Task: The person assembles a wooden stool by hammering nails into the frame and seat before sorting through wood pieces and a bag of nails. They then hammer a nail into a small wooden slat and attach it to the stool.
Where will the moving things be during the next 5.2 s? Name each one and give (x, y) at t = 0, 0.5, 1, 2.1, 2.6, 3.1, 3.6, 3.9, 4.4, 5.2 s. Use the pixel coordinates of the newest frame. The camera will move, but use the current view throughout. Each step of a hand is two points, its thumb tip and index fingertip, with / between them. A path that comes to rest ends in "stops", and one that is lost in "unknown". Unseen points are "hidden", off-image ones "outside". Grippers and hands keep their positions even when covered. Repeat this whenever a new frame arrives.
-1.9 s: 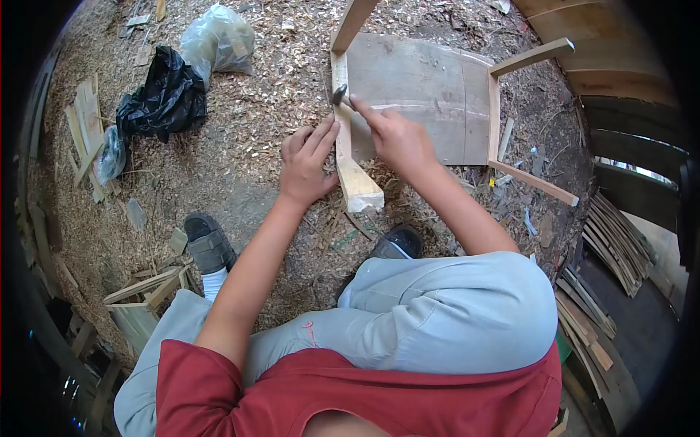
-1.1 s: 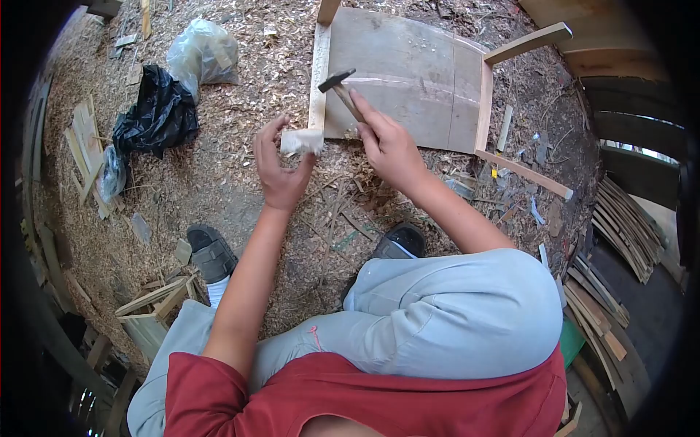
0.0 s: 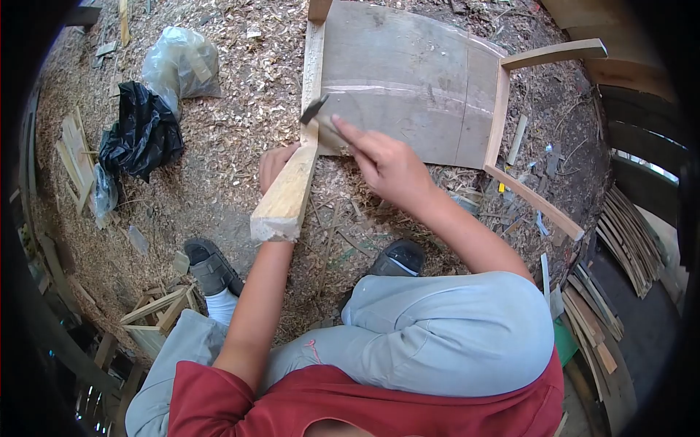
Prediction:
wooden stool: (402, 90) (401, 91) (400, 92) (398, 87) (390, 85) stops
right hand: (356, 150)/(336, 113) (355, 151)/(332, 113) (356, 151)/(326, 113) (357, 157)/(327, 126) (356, 150)/(338, 114) (356, 155)/(328, 122) (362, 158)/(327, 128) (362, 161)/(324, 136) stops

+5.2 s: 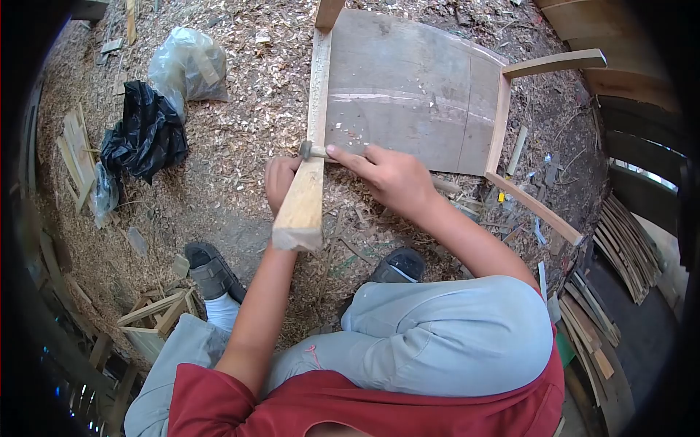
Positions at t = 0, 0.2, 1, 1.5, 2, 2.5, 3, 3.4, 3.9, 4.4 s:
wooden stool: (405, 96) (406, 97) (406, 102) (396, 104) (400, 105) (413, 121) (447, 145) (520, 239) (492, 212) (494, 208)
hammer with wooden handle: (370, 166) (372, 165) (357, 114) (365, 70) (361, 103) (373, 123) (477, 189) (581, 286) (541, 212) (448, 219)
left hand: (317, 166)/(308, 164) (317, 166)/(308, 162) (319, 165)/(309, 157) (317, 166)/(307, 143) (316, 166)/(306, 143) (323, 169)/(307, 144) (264, 123)/(254, 122) (338, 137)/(295, 124) (428, 208)/(439, 198) (387, 228)/(401, 216)
right hand: (367, 169)/(331, 150) (370, 168)/(333, 149) (357, 114)/(335, 83) (361, 68)/(342, 42) (360, 99)/(334, 72) (371, 123)/(349, 94) (468, 196)/(478, 152) (592, 289)/(604, 218) (547, 193)/(555, 160) (441, 216)/(440, 190)

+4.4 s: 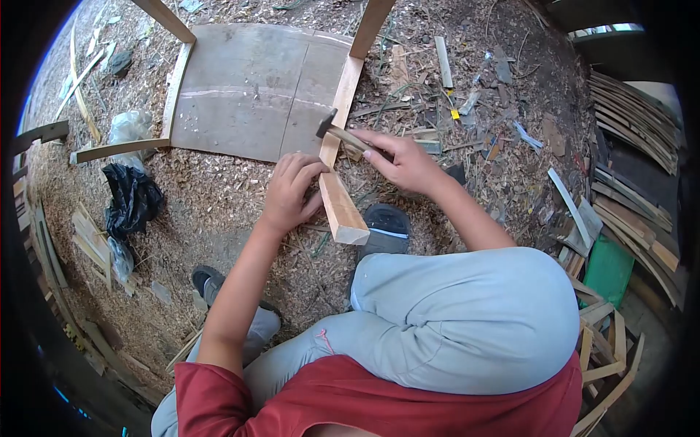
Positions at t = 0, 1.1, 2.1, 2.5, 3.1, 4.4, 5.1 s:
wooden stool: (260, 94) (270, 88) (266, 88) (268, 89) (241, 117) (241, 124) (245, 118)
hammer with wooden handle: (377, 153) (386, 170) (388, 172) (390, 173) (366, 158) (336, 149) (339, 147)
left hand: (322, 187)/(323, 169) (315, 165)/(317, 141) (316, 165)/(317, 139) (322, 172)/(314, 143) (306, 206)/(289, 195) (285, 203)/(278, 194) (286, 203)/(279, 194)
right hand: (368, 153)/(354, 129) (381, 173)/(360, 153) (377, 174)/(371, 153) (374, 172)/(367, 156) (353, 165)/(337, 154) (333, 167)/(311, 169) (335, 169)/(314, 169)

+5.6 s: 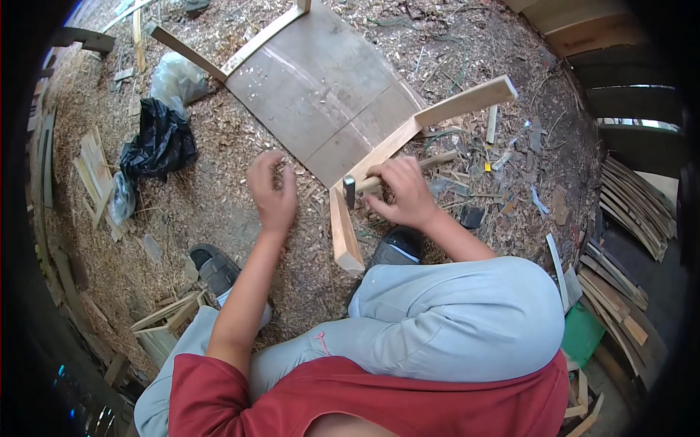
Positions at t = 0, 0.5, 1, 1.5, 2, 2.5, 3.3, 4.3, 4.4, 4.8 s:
wooden stool: (323, 96) (323, 94) (365, 72) (415, 47) (444, 70) (378, 56) (388, 36) (398, 32) (400, 30) (386, 20)
hammer with wooden handle: (399, 172) (394, 182) (478, 181) (504, 153) (608, 151) (548, 116) (535, 164) (510, 163) (515, 162) (546, 136)
left hand: (291, 170)/(288, 158) (269, 101)/(267, 109) (312, 33)/(309, 45) outside (234, 4)/(249, 8) (191, 14)/(207, 21) outside outside outside (147, 59)/(175, 28)
right hand: (371, 195)/(374, 176) (359, 207)/(363, 182) (453, 173)/(463, 180) (510, 115)/(521, 141) (622, 101)/(623, 120) (532, 55)/(536, 72) (526, 102)/(536, 119) (501, 119)/(512, 137) (511, 117)/(521, 135) (545, 87)/(555, 113)

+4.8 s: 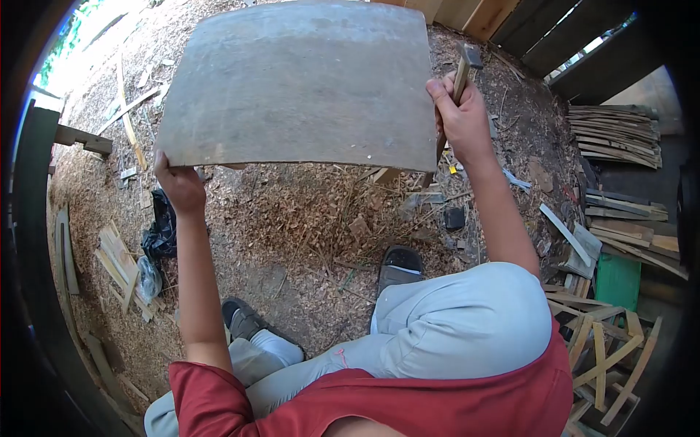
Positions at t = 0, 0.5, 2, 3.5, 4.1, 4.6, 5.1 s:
hammer with wooden handle: (448, 115) (432, 157) (420, 104) (414, 170) (330, 223) stops
left hand: (157, 155)/(171, 130) (172, 185)/(187, 154) (187, 107)/(204, 112) (186, 156)/(187, 133) (186, 163)/(210, 158) (142, 198)/(156, 190) (108, 224)/(129, 214)
right hand: (428, 80)/(447, 94) (415, 128)/(422, 130) (390, 68)/(398, 75) (382, 156)/(374, 132) (342, 221)/(345, 194) (306, 199)/(301, 183) (257, 224)/(253, 211)

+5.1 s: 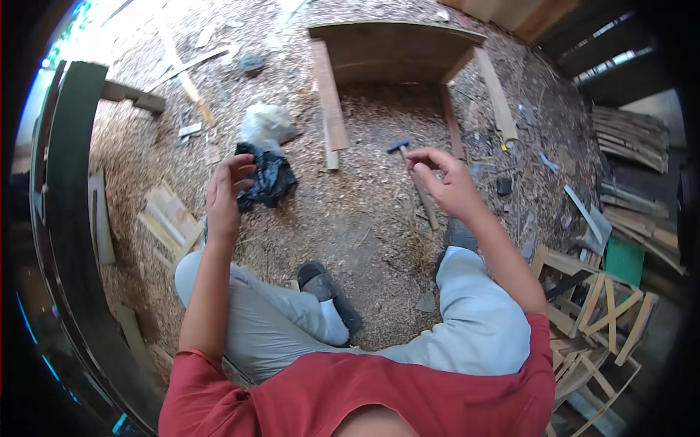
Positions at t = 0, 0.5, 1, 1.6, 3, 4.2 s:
long pale wooden slat: (188, 243) (188, 243) (188, 243) (179, 256) (192, 265) (179, 232)
left hand: (222, 165)/(245, 157) (109, 312)/(121, 291) (119, 339)/(121, 331) (183, 247)/(186, 247) (186, 253)/(190, 249) (168, 240)/(167, 231)
right hand: (416, 167)/(408, 158) (249, 264)/(244, 247) (182, 304)/(180, 295) (210, 243)/(212, 231) (204, 266)/(202, 264) (189, 259)/(190, 247)

